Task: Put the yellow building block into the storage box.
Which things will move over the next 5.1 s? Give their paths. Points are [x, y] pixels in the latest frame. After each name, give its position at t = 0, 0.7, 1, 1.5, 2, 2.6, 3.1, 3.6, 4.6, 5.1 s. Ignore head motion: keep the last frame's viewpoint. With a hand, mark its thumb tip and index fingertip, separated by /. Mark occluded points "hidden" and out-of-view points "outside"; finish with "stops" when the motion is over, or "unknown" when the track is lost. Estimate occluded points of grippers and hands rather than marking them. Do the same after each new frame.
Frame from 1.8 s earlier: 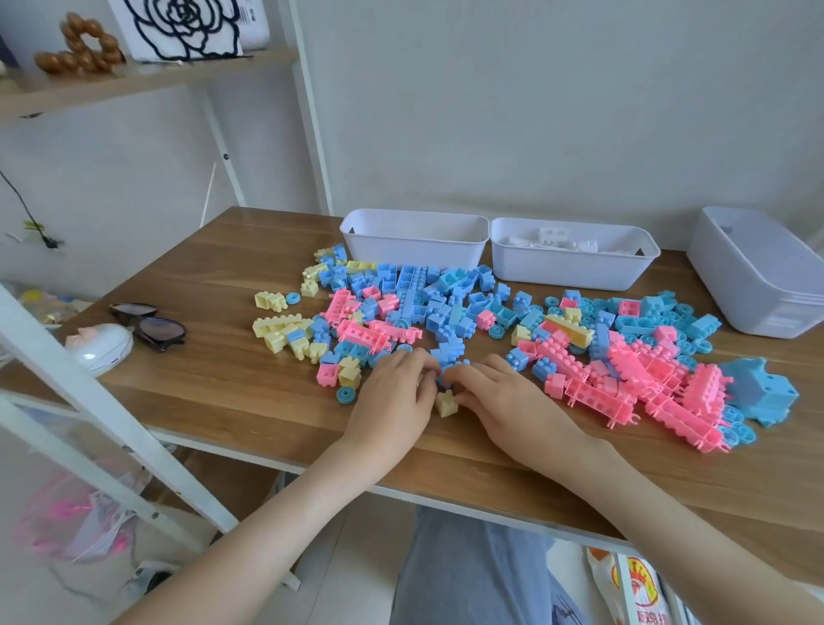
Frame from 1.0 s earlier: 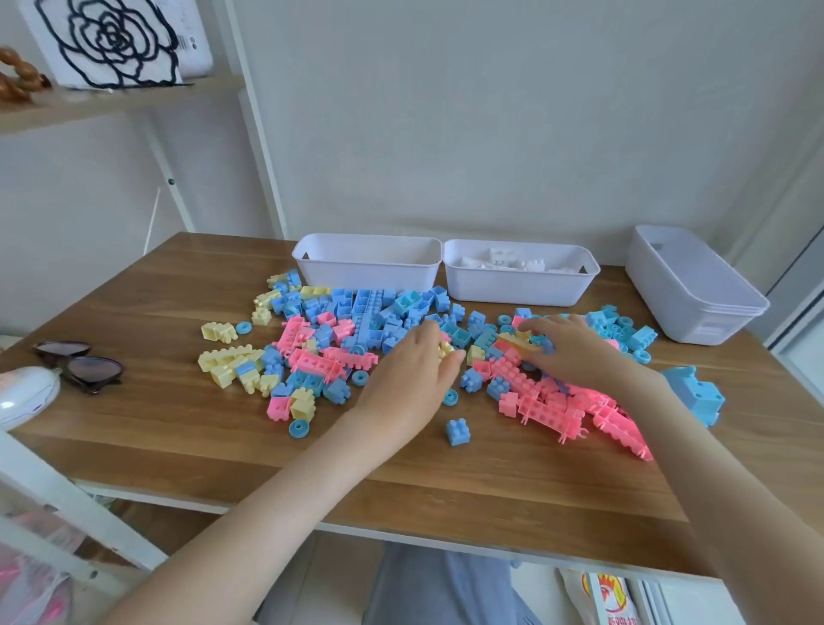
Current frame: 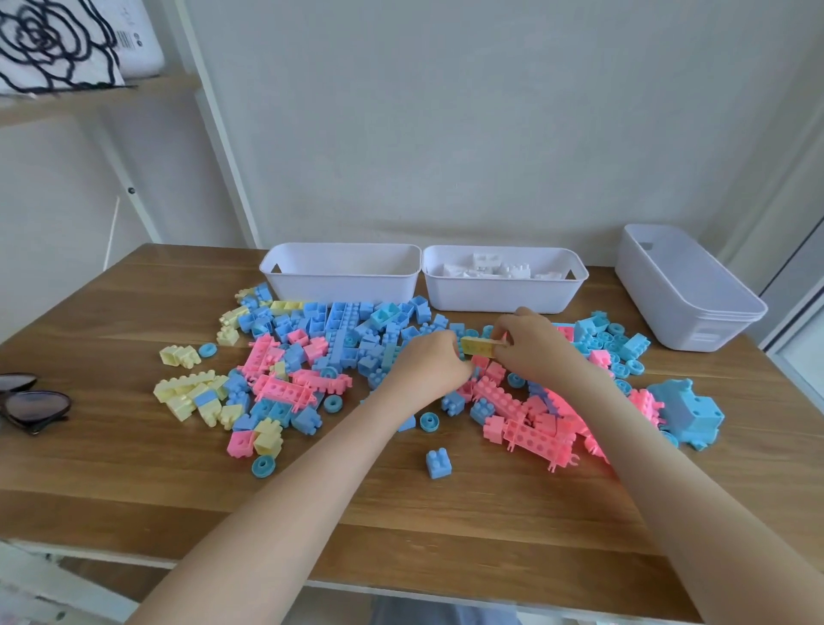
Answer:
long yellow block: [480, 347] [374, 246] [364, 256] [349, 270] stops
small yellow block: [452, 373] [452, 373] [452, 373] [452, 373] [452, 373] [445, 355] [339, 252] hidden hidden hidden
small yellow block: [507, 346] [507, 346] [507, 346] [507, 346] [505, 345] [480, 317] [385, 247] hidden hidden hidden
long yellow block: [286, 307] [286, 307] [286, 307] [286, 307] [286, 307] [286, 307] [286, 307] [286, 307] [286, 307] [281, 330]
left hand: [467, 359]/[457, 362] [350, 245]/[363, 253] [347, 259]/[340, 237] [396, 303]/[400, 275] [436, 356]/[451, 355] [441, 349]/[438, 352] [332, 243]/[333, 253] [317, 255]/[337, 254] [202, 353]/[206, 335] [197, 351]/[194, 358]
right hand: [496, 338]/[491, 331] [393, 238]/[390, 236] [351, 262]/[361, 237] [483, 286]/[458, 257] [511, 347]/[499, 331] [481, 315]/[480, 304] [390, 244]/[389, 240] [355, 278]/[344, 261] [293, 314]/[275, 316] [297, 321]/[280, 327]

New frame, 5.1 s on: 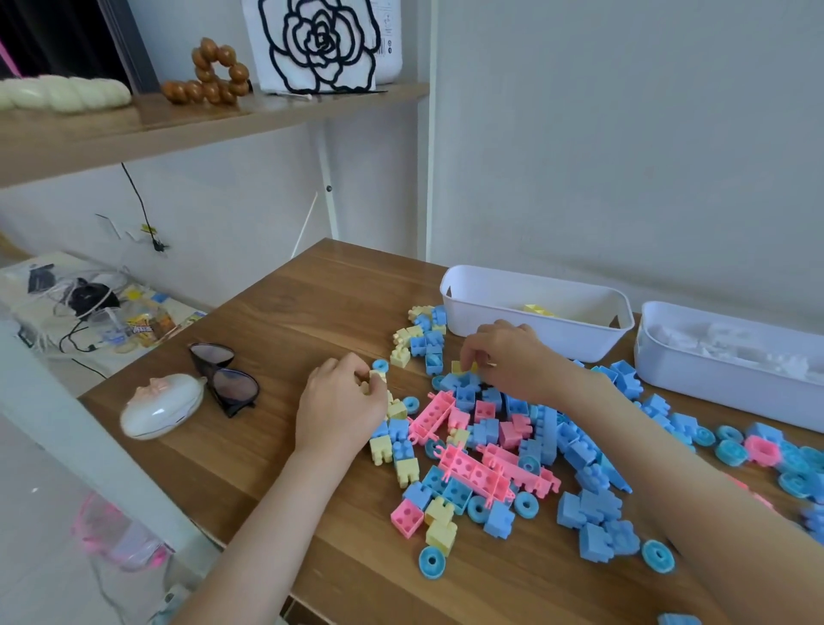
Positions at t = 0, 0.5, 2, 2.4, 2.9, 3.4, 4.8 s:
long yellow block: [463, 369] [472, 362] [538, 309] stops
small yellow block: [458, 438] [458, 438] [458, 438] [467, 435] [519, 317] hidden hidden
stepped yellow block: [440, 524] [440, 524] [440, 524] [440, 524] [440, 524] [440, 524] [461, 469]
left hand: [375, 369]/[370, 376] [381, 368]/[376, 372] [401, 369]/[391, 369] [404, 369]/[395, 371] [401, 366]/[392, 359] stops
right hand: [478, 360]/[458, 362] [485, 366]/[466, 347] [457, 427]/[437, 421] [459, 433]/[450, 418] [514, 316]/[513, 308] [534, 307]/[545, 277] [444, 492]/[440, 453]

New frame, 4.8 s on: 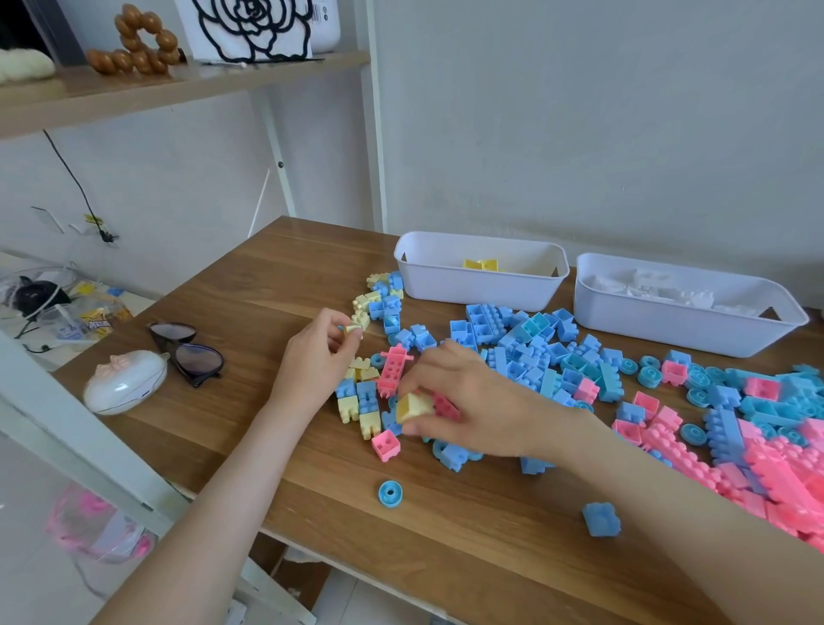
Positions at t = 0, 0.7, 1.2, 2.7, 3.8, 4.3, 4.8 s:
stepped yellow block: [413, 407] [494, 249] hidden hidden hidden hidden hidden
short yellow block: [349, 329] [354, 331] [342, 319] hidden hidden [404, 325] [444, 248]
long yellow block: hidden hidden hidden hidden [355, 345] [413, 305] [466, 234]
left hand: [359, 327]/[350, 322] [359, 330]/[355, 325] [349, 322]/[343, 310] [346, 380]/[357, 351] [355, 350]/[354, 321] [421, 300]/[440, 307] [464, 230]/[462, 248]
right hand: [398, 426]/[394, 396] [488, 246]/[496, 248] [498, 277]/[497, 238] [377, 374]/[348, 370] [401, 351]/[382, 346] [422, 296]/[411, 298] [473, 230]/[467, 224]

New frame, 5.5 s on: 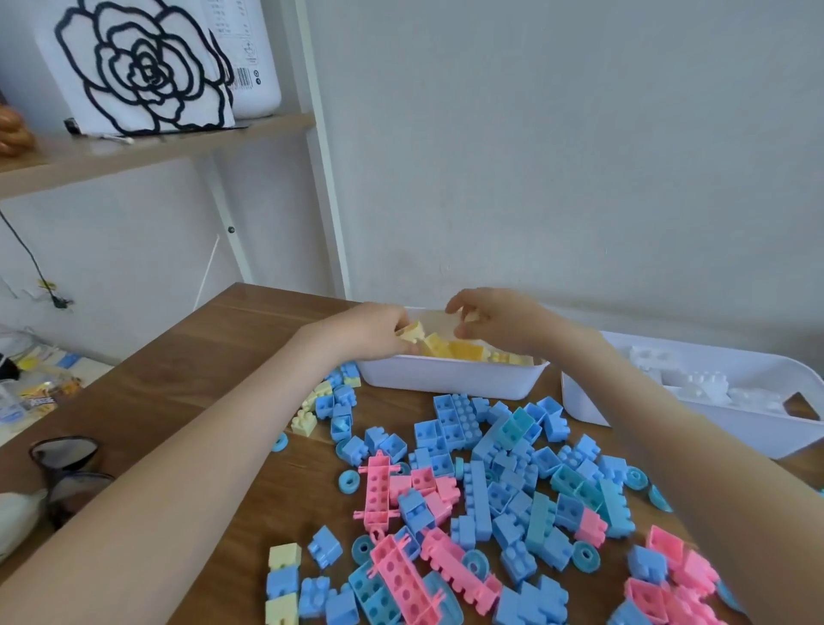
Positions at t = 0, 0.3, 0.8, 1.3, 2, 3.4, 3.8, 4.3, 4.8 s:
small yellow block: [282, 611] [282, 611] [282, 611] [292, 607] [307, 582] hidden hidden hidden hidden
small yellow block: [285, 555] [285, 555] [285, 555] [257, 582] [262, 583] hidden hidden hidden hidden
left hand: [423, 346]/[404, 338] [386, 330]/[387, 301] [223, 575]/[311, 527] [261, 597]/[285, 555] [284, 607]/[276, 591] [278, 383]/[306, 348] [323, 419]/[318, 366] [308, 397]/[287, 369] [317, 407]/[294, 377]
right hand: [455, 322]/[446, 307] [462, 348]/[449, 315] [315, 619]/[275, 595] outside [277, 614]/[289, 562] [377, 375]/[358, 353] [331, 399]/[320, 375] [321, 348]/[312, 333] [320, 382]/[316, 378]

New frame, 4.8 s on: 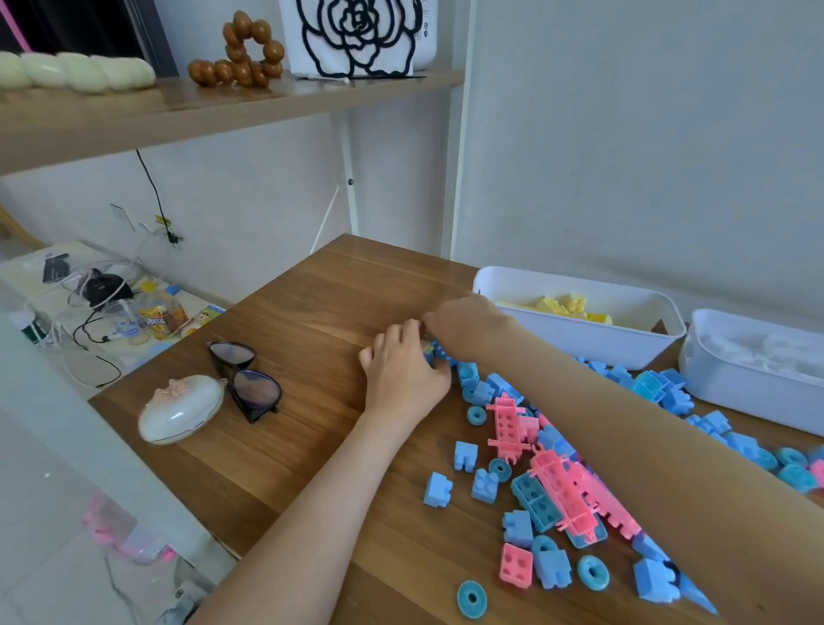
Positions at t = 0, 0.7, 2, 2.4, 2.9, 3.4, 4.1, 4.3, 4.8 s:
small yellow block: hidden [478, 380] [488, 331] [505, 300] hidden hidden hidden hidden hidden
small yellow block: hidden [455, 373] [455, 373] [455, 373] [439, 385] [464, 378] hidden hidden hidden
left hand: [439, 350]/[418, 320] [395, 304]/[440, 338] [448, 345]/[461, 345] [426, 331]/[435, 322] [412, 317]/[420, 316] [410, 313]/[431, 326] [423, 325]/[434, 324] [415, 323]/[430, 323] [416, 325]/[430, 324]
right hand: [440, 328]/[433, 325] [499, 375]/[456, 364] [489, 328]/[476, 308] [515, 291]/[510, 279] [432, 384]/[424, 364] [455, 375]/[461, 364] [514, 289]/[516, 270] [413, 381]/[417, 356] [418, 389]/[417, 383]

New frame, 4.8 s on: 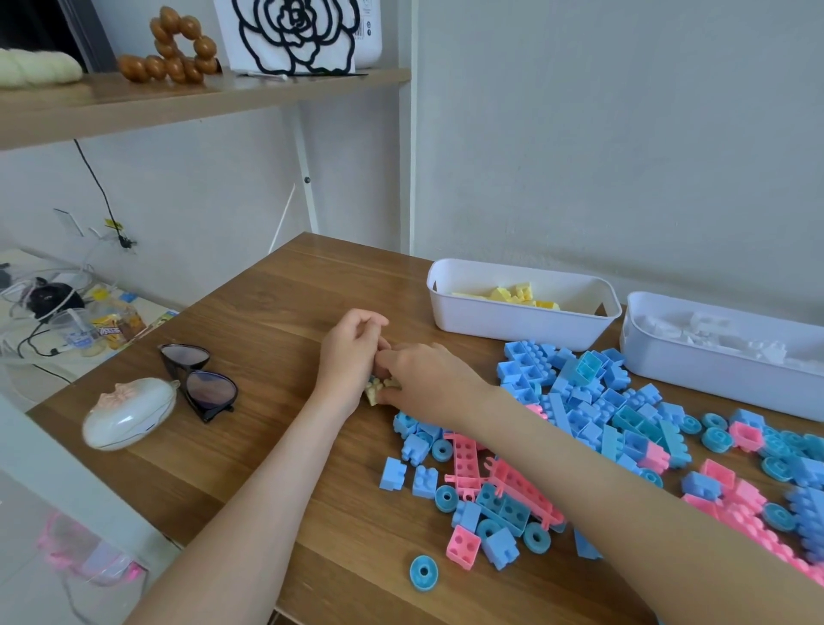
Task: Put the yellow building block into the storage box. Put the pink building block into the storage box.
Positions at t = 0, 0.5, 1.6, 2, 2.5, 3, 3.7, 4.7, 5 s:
left hand: [373, 318]/[387, 316] [374, 319]/[391, 319] [765, 375]/[758, 374] outside outside outside outside outside outside
right hand: [375, 379]/[375, 374] [490, 276]/[498, 265] outside outside outside outside outside outside outside

